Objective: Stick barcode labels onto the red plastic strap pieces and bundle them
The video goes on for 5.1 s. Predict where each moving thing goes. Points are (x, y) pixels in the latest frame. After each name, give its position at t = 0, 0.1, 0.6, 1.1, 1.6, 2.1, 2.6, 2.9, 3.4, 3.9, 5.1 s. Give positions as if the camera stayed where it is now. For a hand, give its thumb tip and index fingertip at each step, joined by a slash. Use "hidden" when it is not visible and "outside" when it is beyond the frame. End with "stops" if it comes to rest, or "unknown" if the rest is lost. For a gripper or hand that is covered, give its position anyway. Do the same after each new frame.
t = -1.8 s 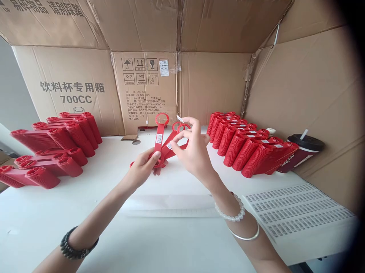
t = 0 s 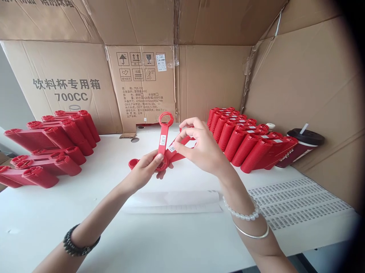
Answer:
bunch of red plastic straps with ring ends: (167, 148) (167, 148) (168, 149) (165, 147) (189, 171) (189, 174) (186, 172) (183, 170) (179, 170) (179, 169) (174, 169)
left hand: (165, 153)/(168, 164) (166, 153)/(169, 163) (165, 153)/(166, 164) (163, 151)/(164, 162) (186, 180)/(188, 187) (186, 183)/(188, 191) (182, 180)/(186, 188) (180, 179)/(184, 186) (178, 178)/(183, 185) (179, 180)/(183, 185) (174, 174)/(179, 175)
right hand: (176, 144)/(177, 148) (176, 146)/(178, 150) (178, 144)/(180, 148) (180, 138)/(180, 120) (216, 177)/(219, 175) (215, 186)/(215, 188) (218, 189)/(212, 176) (219, 157)/(222, 142) (192, 151)/(194, 126) (181, 148)/(174, 122) (181, 163)/(173, 144)

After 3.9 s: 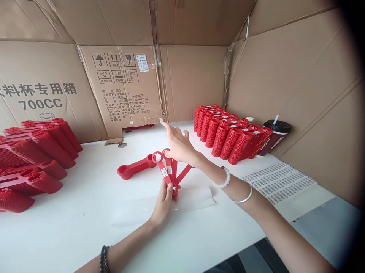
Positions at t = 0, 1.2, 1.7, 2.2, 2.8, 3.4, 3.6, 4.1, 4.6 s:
bunch of red plastic straps with ring ends: (171, 171) (165, 171) (165, 170) (165, 171) (162, 171) (164, 163) (161, 164) (163, 159) (162, 156)
left hand: (172, 182)/(177, 185) (167, 176)/(171, 176) (166, 177)/(172, 178) (167, 177)/(172, 177) (166, 177)/(171, 176) (167, 176)/(173, 173) (168, 175)/(174, 175) (164, 170)/(171, 168) (159, 165)/(164, 169)
right hand: (170, 150)/(161, 124) (172, 164)/(163, 146) (172, 165)/(163, 148) (172, 165)/(165, 149) (171, 161)/(163, 141) (176, 146)/(167, 120) (170, 148)/(154, 123) (172, 140)/(174, 124) (183, 132)/(182, 125)

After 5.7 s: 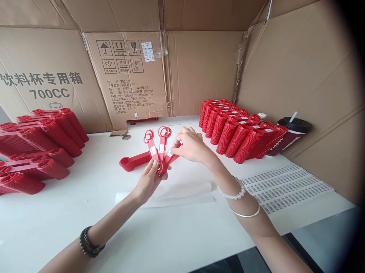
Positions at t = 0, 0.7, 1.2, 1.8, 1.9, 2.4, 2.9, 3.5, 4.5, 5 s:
bunch of red plastic straps with ring ends: (162, 151) (161, 153) (144, 159) (117, 160) (115, 162) (134, 168) (128, 169) (136, 171) (139, 171) (140, 170)
narrow strip of barcode labels: (165, 195) (165, 195) (165, 195) (173, 196) (183, 187) (169, 181) (173, 182) (176, 184) (177, 189) (177, 189)
left hand: (158, 159)/(165, 163) (158, 159)/(163, 162) (144, 171)/(152, 171) (121, 172)/(127, 171) (122, 173)/(127, 172) (135, 177)/(140, 174) (129, 175)/(133, 175) (136, 178)/(140, 179) (136, 178)/(143, 175) (133, 179)/(141, 181)
right hand: (175, 149)/(177, 153) (191, 136)/(202, 124) (178, 158)/(176, 155) (198, 188)/(197, 188) (207, 185)/(202, 190) (190, 177)/(190, 174) (137, 213)/(138, 204) (143, 205)/(142, 205) (141, 185)/(146, 186) (150, 151)/(153, 150)

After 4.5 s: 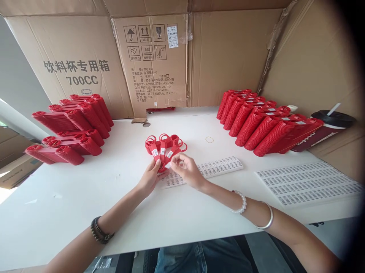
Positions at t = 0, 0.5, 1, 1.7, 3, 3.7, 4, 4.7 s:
bunch of red plastic straps with ring ends: (163, 152) (165, 151) (168, 154) (169, 156) (168, 163) stops
left hand: (161, 158)/(166, 157) (160, 158)/(166, 161) (161, 160)/(168, 166) (165, 164)/(171, 175) (160, 166)/(164, 177) (159, 166)/(165, 176) stops
right hand: (170, 162)/(173, 164) (185, 130)/(187, 130) (182, 145)/(183, 146) (179, 143)/(177, 142) (174, 175)/(175, 179) (175, 172)/(175, 180) stops

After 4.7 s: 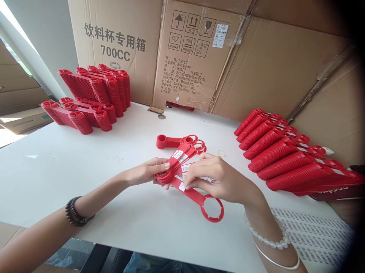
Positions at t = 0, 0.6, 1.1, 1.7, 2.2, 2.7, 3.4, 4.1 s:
bunch of red plastic straps with ring ends: (182, 165) (180, 162) (181, 149) (191, 170) (180, 165) (180, 163) (182, 166) (187, 160)
left hand: (173, 165)/(176, 177) (172, 161)/(174, 174) (169, 153)/(173, 168) (181, 185)/(194, 176) (175, 176)/(180, 174) (177, 164)/(177, 175) (180, 171)/(182, 159) (184, 167)/(184, 167)
right hand: (190, 179)/(188, 191) (194, 184)/(191, 195) (197, 160)/(194, 167) (210, 135)/(197, 122) (199, 135)/(186, 137) (202, 135)/(195, 147) (202, 135)/(191, 140) (198, 140)/(195, 143)

